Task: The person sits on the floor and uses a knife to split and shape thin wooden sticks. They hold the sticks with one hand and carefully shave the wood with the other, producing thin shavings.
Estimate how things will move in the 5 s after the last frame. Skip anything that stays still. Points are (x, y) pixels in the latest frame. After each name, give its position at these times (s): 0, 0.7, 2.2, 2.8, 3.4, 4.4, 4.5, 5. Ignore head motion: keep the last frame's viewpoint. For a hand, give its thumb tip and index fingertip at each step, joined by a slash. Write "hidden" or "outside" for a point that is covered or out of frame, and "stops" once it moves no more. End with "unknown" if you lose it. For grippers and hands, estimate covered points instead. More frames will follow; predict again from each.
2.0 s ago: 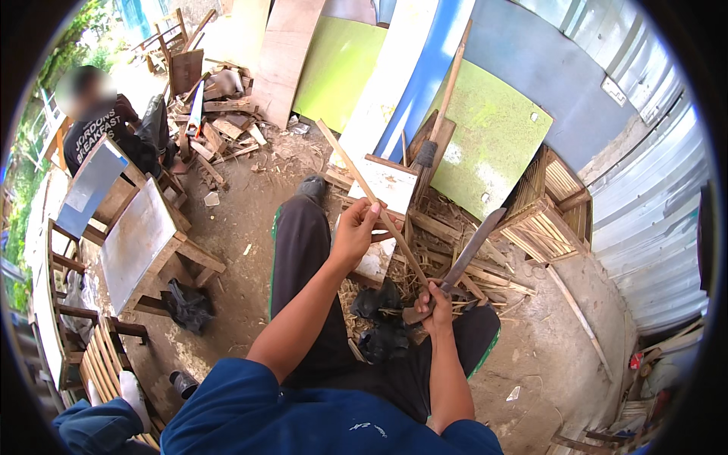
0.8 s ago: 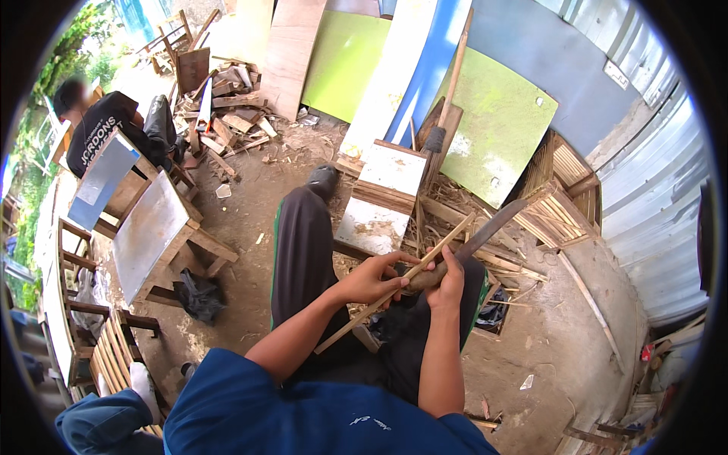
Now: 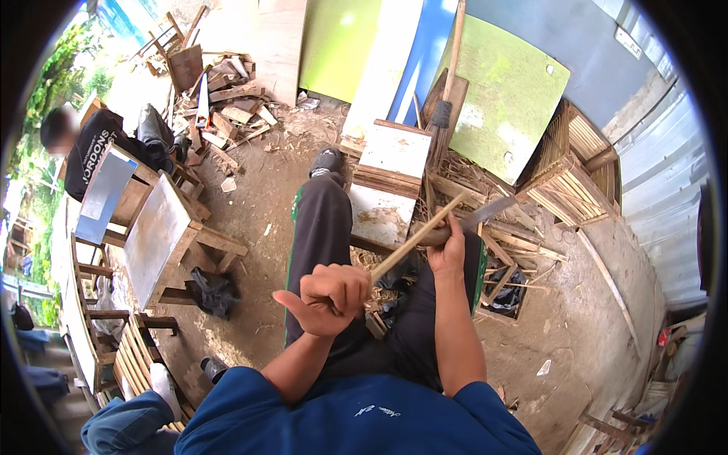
thin bamboo strip: (407, 247) (343, 219) (395, 213) (387, 216) (388, 214) (405, 213) stops
machete with wooden handle: (466, 222) (462, 228) (334, 212) (372, 234) (356, 207) (352, 201) (379, 213) (403, 241)
left hand: (258, 295)/(332, 315) (211, 164)/(266, 215) (280, 176)/(305, 249) (286, 182)/(305, 247) (292, 175)/(311, 230) (314, 174)/(325, 223) (312, 171)/(322, 219) (312, 174)/(328, 229)
right hand: (450, 213)/(442, 212) (442, 236)/(437, 245) (375, 276)/(371, 294) (381, 266)/(377, 291) (377, 267)/(374, 294) (386, 263)/(380, 290) (389, 256)/(382, 285) (403, 263)/(399, 288)

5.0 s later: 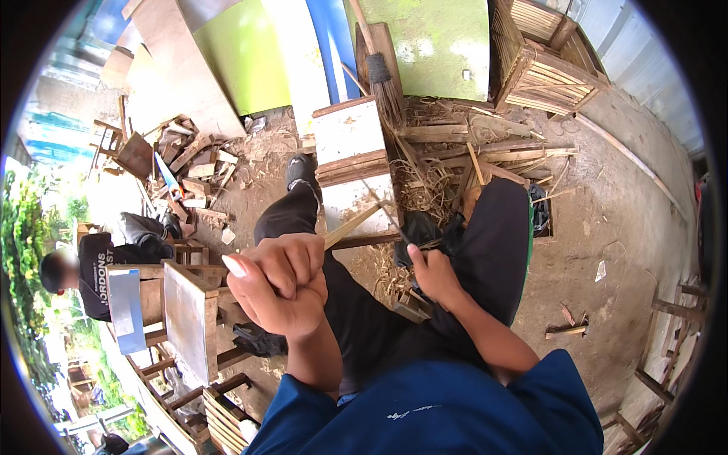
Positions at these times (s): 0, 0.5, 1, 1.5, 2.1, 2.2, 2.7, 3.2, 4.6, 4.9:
thin bamboo strip: (338, 233) (330, 231) (328, 226) (320, 207) (379, 239) (384, 233) (326, 231) (333, 225) (339, 229) (331, 224)
machete with wooden handle: (392, 222) (374, 210) (374, 205) (374, 200) (379, 192) (384, 197) (367, 220) (308, 217) (285, 218) (348, 200)
left hand: (220, 258)/(269, 291) (196, 259)/(260, 298) (187, 252)/(251, 290) (183, 191)/(228, 245) (318, 181)/(332, 220) (294, 208)/(322, 247) (195, 253)/(249, 295) (204, 249)/(255, 289) (206, 254)/(265, 299) (199, 250)/(260, 291)
right hand: (402, 245)/(412, 269) (385, 240)/(394, 270) (382, 237)/(390, 271) (396, 237)/(402, 269) (403, 239)/(401, 273) (413, 246)/(410, 277) (402, 268)/(405, 295) (358, 262)/(371, 284) (355, 259)/(363, 277) (376, 238)/(390, 264)

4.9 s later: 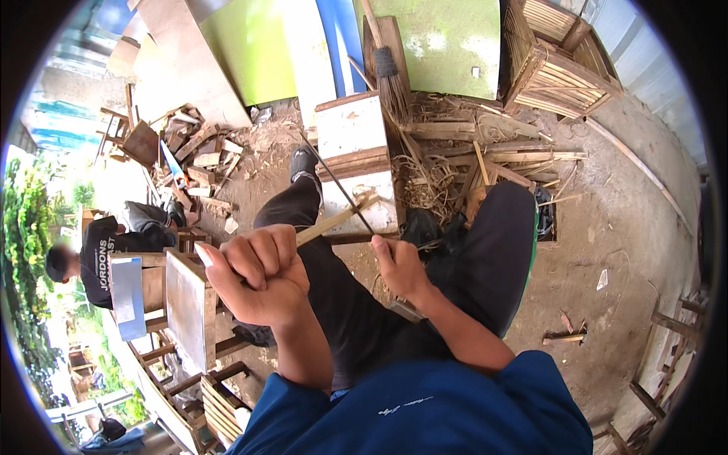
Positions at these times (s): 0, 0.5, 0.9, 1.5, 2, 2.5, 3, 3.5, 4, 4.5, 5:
thin bamboo strip: (321, 226) (317, 231) (332, 224) (314, 236) (324, 241) (327, 236) (322, 238) (330, 238) (330, 238) (324, 238) (320, 240)
machete with wooden handle: (347, 197) (358, 207) (294, 216) (308, 222) (343, 215) (370, 210) (351, 224) (330, 240) (341, 236) (345, 224) (356, 216)
left hand: (190, 250)/(250, 291) (191, 257)/(250, 296) (195, 262)/(256, 297) (188, 286)/(250, 312) (202, 337)/(274, 352) (183, 349)/(262, 349) (182, 331)/(251, 351) (180, 349)/(258, 349) (174, 344)/(251, 349) (171, 340)/(242, 342) (167, 331)/(234, 338)
right hand: (373, 237)/(387, 263) (378, 234)/(391, 260) (361, 260)/(372, 275) (363, 245)/(382, 259) (388, 233)/(409, 252) (396, 225)/(416, 243) (389, 232)/(407, 253) (380, 236)/(399, 255) (380, 248)/(400, 261) (384, 243)/(403, 256) (387, 241)/(406, 257)

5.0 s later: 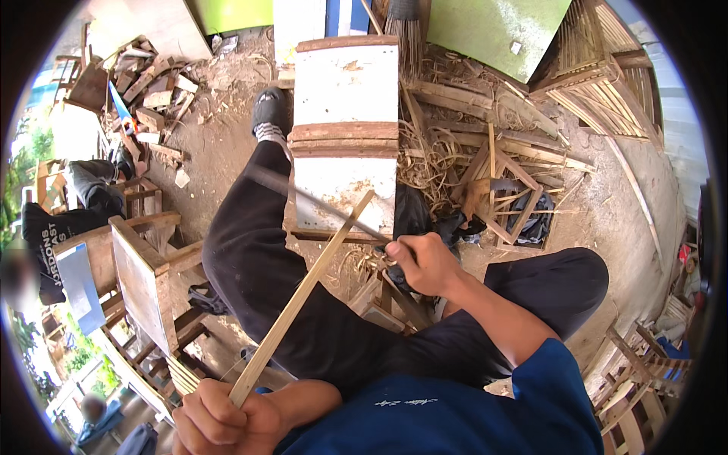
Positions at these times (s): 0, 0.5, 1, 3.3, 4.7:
thin bamboo strip: (300, 295) (305, 299) (300, 302) (267, 320) (305, 267)
machete with wooden handle: (339, 214) (326, 253) (349, 220) (372, 186) (546, 157)
left hand: outside outside outside (125, 371)/(181, 380) (181, 284)/(204, 295)
right hand: (380, 261)/(397, 272) (386, 256)/(402, 268) (401, 242)/(421, 256) (401, 212)/(418, 231) (482, 219)/(482, 210)

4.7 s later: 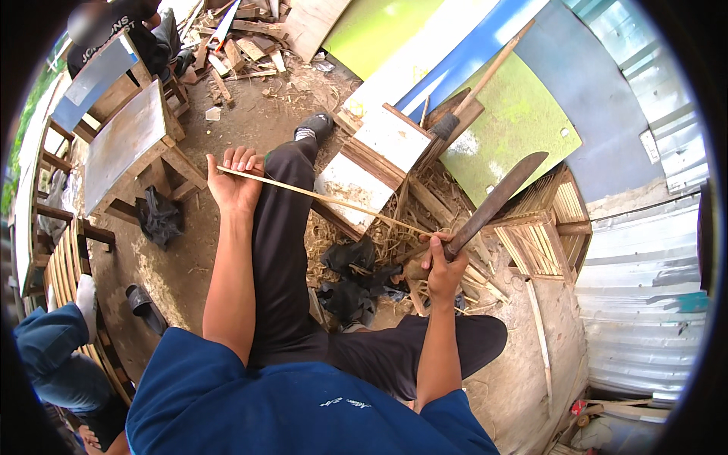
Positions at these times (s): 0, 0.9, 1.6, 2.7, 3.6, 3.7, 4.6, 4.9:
thin bamboo strip: (324, 198) (388, 148) (363, 163) (348, 180) (367, 194) (368, 194) (369, 208) (370, 208)
machete with wooden handle: (483, 214) (426, 223) (467, 234) (465, 238) (439, 229) (424, 225) (363, 209) (360, 211)
left hand: (207, 149)/(226, 166) (390, 216)/(397, 207) (352, 181)/(369, 196) (310, 149)/(328, 149) (243, 159)/(325, 184) (238, 180)/(325, 190) (238, 181)/(325, 232) (292, 140)/(323, 221)
right hand: (435, 237)/(436, 235) (387, 245)/(388, 244) (459, 234)/(446, 243) (457, 233)/(446, 244) (426, 232)/(410, 244) (417, 234)/(395, 247) (371, 243)/(353, 271) (366, 243)/(350, 275)

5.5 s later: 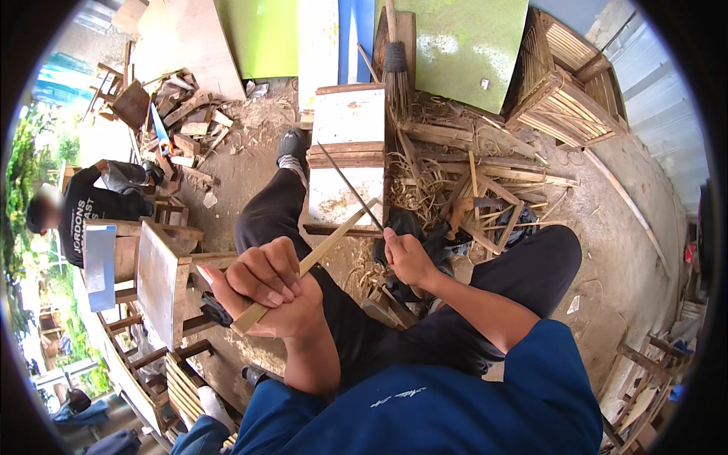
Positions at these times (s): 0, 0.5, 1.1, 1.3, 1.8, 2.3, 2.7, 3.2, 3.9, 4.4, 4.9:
thin bamboo strip: (312, 258) (312, 251) (326, 248) (328, 248) (325, 256) (322, 257) (315, 256) (330, 256) (322, 251) (310, 252) (305, 256)
machete with wooden handle: (362, 202) (349, 205) (325, 223) (321, 225) (310, 232) (354, 215) (358, 205) (344, 217) (321, 238) (363, 193) (344, 211)
left hand: (197, 273)/(267, 308) (192, 270)/(265, 302) (204, 284)/(285, 318) (202, 284)/(281, 318) (199, 295)/(279, 317) (204, 281)/(278, 311) (195, 287)/(269, 311) (215, 294)/(292, 318) (210, 288)/(285, 316) (196, 288)/(276, 306) (194, 292)/(261, 317)
right hand: (384, 232)/(396, 268) (379, 235)/(393, 266) (367, 250)/(382, 273) (373, 245)/(385, 266) (361, 259)/(372, 272) (374, 231)/(387, 255) (377, 220)/(399, 249) (375, 226)/(394, 251) (364, 252)/(378, 256) (384, 212)/(407, 237) (366, 235)/(381, 251)

